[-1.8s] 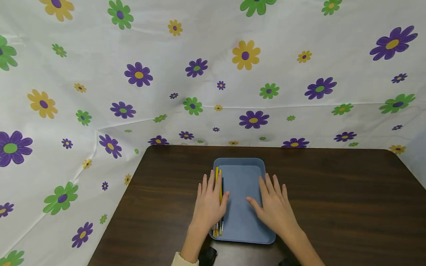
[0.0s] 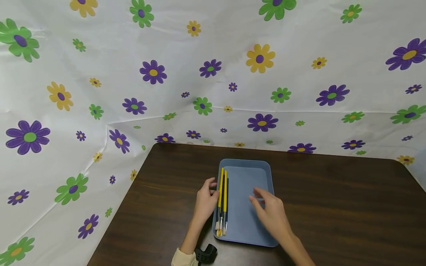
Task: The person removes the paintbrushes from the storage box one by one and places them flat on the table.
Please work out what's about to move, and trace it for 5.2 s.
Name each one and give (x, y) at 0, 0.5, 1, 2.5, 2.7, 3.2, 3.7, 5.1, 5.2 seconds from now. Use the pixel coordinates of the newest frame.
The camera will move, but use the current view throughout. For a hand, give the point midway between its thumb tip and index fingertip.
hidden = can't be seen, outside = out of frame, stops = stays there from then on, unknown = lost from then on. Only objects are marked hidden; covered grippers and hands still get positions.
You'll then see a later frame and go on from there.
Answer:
right hand: (254, 194) (243, 196) (239, 197) (229, 201) stops

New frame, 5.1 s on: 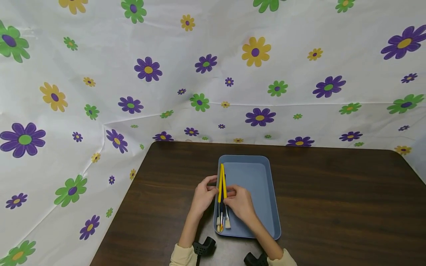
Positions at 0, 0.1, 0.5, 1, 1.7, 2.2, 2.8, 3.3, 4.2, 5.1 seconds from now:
yellow paintbrush with flat white bristles: (225, 195) (225, 195) (227, 194) (233, 188) (247, 180) (259, 177) (271, 176) (284, 177) (295, 190) (298, 193)
right hand: (228, 197) (228, 197) (230, 195) (236, 189) (253, 180) (264, 177) (277, 175) (288, 178) (301, 188) (304, 194)

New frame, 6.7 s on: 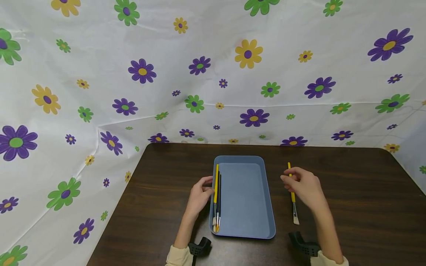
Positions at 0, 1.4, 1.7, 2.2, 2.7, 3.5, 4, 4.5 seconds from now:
right hand: (287, 177) (259, 180) (254, 182) (244, 188) (237, 192) (229, 194) stops

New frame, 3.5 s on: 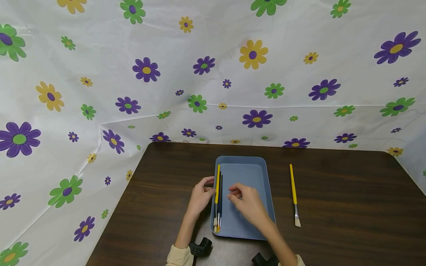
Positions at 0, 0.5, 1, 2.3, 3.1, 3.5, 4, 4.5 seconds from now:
right hand: (231, 195) (230, 196) (229, 197) (223, 203) (222, 204) stops

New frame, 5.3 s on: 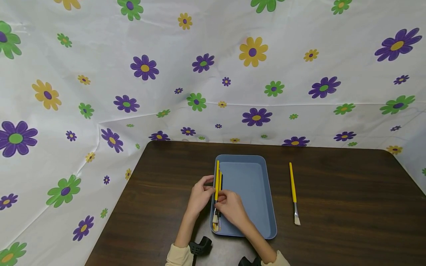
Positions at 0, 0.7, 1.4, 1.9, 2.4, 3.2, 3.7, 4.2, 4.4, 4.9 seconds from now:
yellow paintbrush with round white bristles: (217, 191) (218, 191) (222, 186) (226, 182) (235, 174) (260, 166) (273, 163) (284, 164) (288, 164) (296, 166)
right hand: (219, 201) (220, 201) (225, 196) (229, 191) (238, 185) (265, 174) (277, 171) (288, 172) (291, 172) (299, 174)

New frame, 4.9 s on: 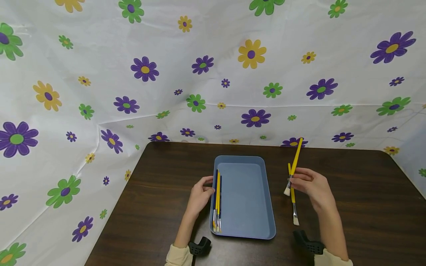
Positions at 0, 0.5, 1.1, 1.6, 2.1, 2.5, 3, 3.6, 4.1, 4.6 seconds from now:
yellow paintbrush with round white bristles: (294, 167) (300, 174) (303, 183) (304, 188) (305, 192) (303, 194) stops
right hand: (297, 175) (305, 179) (311, 186) (312, 191) (312, 195) (311, 196) (309, 196) (312, 194) (313, 193) (312, 187)

